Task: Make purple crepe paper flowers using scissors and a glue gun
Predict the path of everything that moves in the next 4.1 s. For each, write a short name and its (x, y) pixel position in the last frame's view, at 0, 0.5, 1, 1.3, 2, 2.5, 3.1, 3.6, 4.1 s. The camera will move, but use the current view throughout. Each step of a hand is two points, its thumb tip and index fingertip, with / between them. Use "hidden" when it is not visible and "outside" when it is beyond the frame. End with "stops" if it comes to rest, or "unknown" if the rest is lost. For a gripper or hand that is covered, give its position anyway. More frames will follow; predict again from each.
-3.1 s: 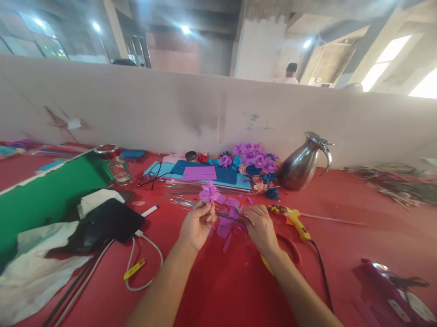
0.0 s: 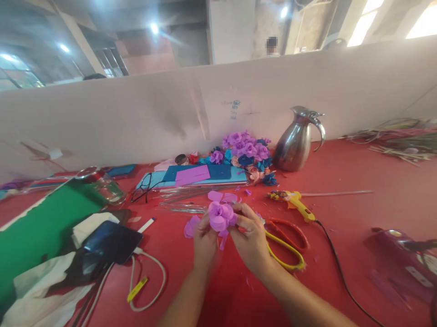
purple crepe paper flower: (221, 216) (217, 215) (218, 219) (221, 219) (211, 211) (224, 216) (218, 202) (227, 203) (226, 208)
right hand: (228, 222)/(218, 225) (228, 221)/(218, 221) (228, 222)/(218, 226) (229, 223)/(220, 226) (240, 219)/(236, 226) (230, 226)/(224, 228) (226, 214)/(221, 209) (228, 212)/(224, 209) (226, 217)/(223, 210)

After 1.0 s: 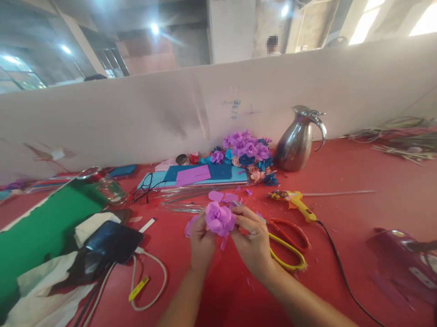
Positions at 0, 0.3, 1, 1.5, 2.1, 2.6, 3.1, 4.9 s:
purple crepe paper flower: (219, 219) (222, 219) (212, 210) (225, 216) (219, 202) (228, 203) (227, 208) (207, 205)
right hand: (229, 222)/(219, 226) (230, 223)/(221, 226) (241, 219)/(237, 226) (231, 226)/(225, 228) (227, 214)/(222, 209) (229, 212)/(225, 209) (227, 217)/(224, 210) (257, 283)/(232, 273)

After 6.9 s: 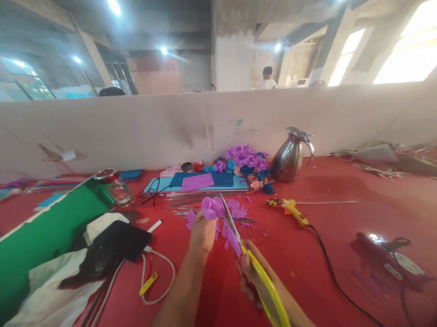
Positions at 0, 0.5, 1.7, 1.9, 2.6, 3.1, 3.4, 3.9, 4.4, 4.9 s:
purple crepe paper flower: (212, 208) (213, 208) (205, 204) (207, 202) (211, 203) (211, 204) (211, 203) (208, 204) (216, 209) (227, 205)
scissors with yellow and red handles: (247, 255) (248, 255) (250, 256) (240, 255) (237, 248) (237, 249) (238, 249) (243, 253) (273, 235) (275, 232)
left hand: (218, 211)/(212, 208) (218, 211)/(209, 207) (213, 208)/(206, 208) (212, 206)/(208, 206) (214, 207)/(212, 205) (214, 207)/(212, 205) (213, 208)/(211, 207) (213, 207)/(210, 207) (218, 212)/(213, 213) (230, 215)/(226, 215)
right hand: (243, 256)/(237, 256) (243, 256)/(240, 247) (235, 260)/(229, 255) (230, 261)/(223, 252) (236, 249)/(223, 258) (237, 250)/(224, 263) (237, 249)/(223, 260) (238, 248)/(227, 249) (274, 237)/(267, 227) (234, 219)/(230, 220)

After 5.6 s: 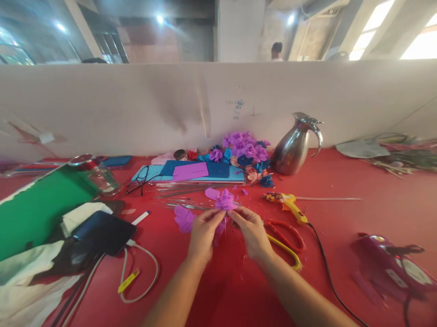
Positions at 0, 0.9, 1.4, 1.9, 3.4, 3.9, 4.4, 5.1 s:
purple crepe paper flower: (225, 202) (227, 202) (227, 201) (224, 200) (214, 198) stops
yellow hot glue gun: (288, 203) (288, 203) (288, 203) (288, 203) (245, 211) stops
left hand: (227, 212)/(225, 209) (227, 212)/(223, 209) (228, 212)/(225, 207) (223, 211)/(218, 206) (216, 211)/(212, 209) stops
right hand: (228, 211)/(227, 212) (228, 212)/(228, 214) (229, 209)/(228, 218) (254, 204)/(253, 201) (247, 221)/(247, 219) stops

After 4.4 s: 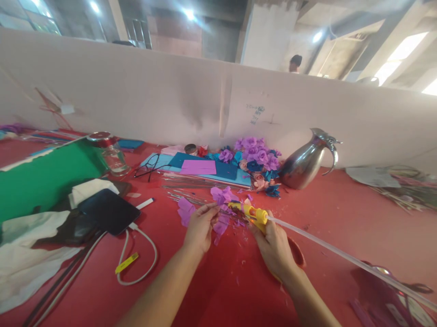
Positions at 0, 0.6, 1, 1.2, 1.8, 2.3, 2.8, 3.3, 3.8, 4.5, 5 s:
purple crepe paper flower: (222, 196) (222, 196) (222, 197) (222, 197) (222, 197) (222, 197) (227, 198) (233, 200) (236, 200) stops
yellow hot glue gun: (253, 214) (254, 215) (255, 215) (256, 215) (257, 214) (273, 208) (292, 214) (298, 219) stops
right hand: (253, 223)/(252, 223) (254, 223)/(253, 225) (254, 224)/(253, 223) (254, 224)/(252, 226) (255, 223)/(258, 229) (268, 216)/(271, 221) (288, 212)/(288, 214) (233, 208)/(230, 207) stops

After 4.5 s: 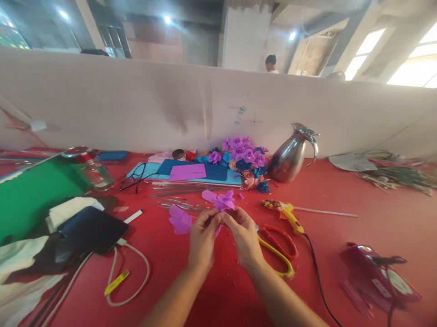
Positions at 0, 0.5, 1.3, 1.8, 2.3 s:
purple crepe paper flower: (225, 202) (226, 202) (219, 218) (220, 207) (224, 203)
right hand: (223, 212)/(224, 211) (225, 212)/(222, 212) (222, 225)/(218, 223) (220, 218)/(218, 217) (226, 215)/(225, 218)

